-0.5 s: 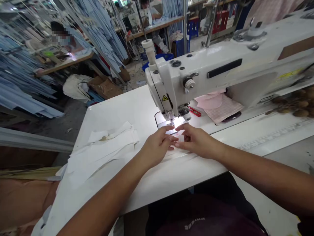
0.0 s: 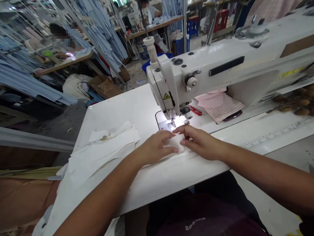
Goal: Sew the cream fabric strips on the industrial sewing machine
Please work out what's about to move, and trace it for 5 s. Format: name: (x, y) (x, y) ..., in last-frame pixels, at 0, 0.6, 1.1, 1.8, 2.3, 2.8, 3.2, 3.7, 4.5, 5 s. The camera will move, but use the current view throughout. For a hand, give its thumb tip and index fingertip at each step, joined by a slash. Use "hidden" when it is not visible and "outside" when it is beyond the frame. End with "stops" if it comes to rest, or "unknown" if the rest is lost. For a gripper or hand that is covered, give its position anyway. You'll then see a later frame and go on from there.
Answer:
cream fabric strip: (175, 144) (173, 145) (174, 145) (172, 146) (170, 148) (165, 136) (164, 135) (168, 133) (164, 124) (163, 127)
left hand: (179, 148)/(176, 143) (176, 150)/(167, 149) (175, 141)/(174, 136) (174, 134)/(171, 137) (173, 137)/(172, 141) (169, 127)/(164, 129) (170, 125)/(164, 126) (166, 125)/(170, 129) (165, 127)/(174, 128) (164, 123)/(169, 125)
right hand: (182, 141)/(173, 135) (181, 139)/(175, 128) (180, 140)/(174, 127) (180, 135)/(178, 125) (181, 140)/(179, 144) (179, 137)/(177, 135) (179, 136)/(177, 134) (181, 137)/(176, 133) (180, 134)/(176, 130) (178, 132)/(176, 129)

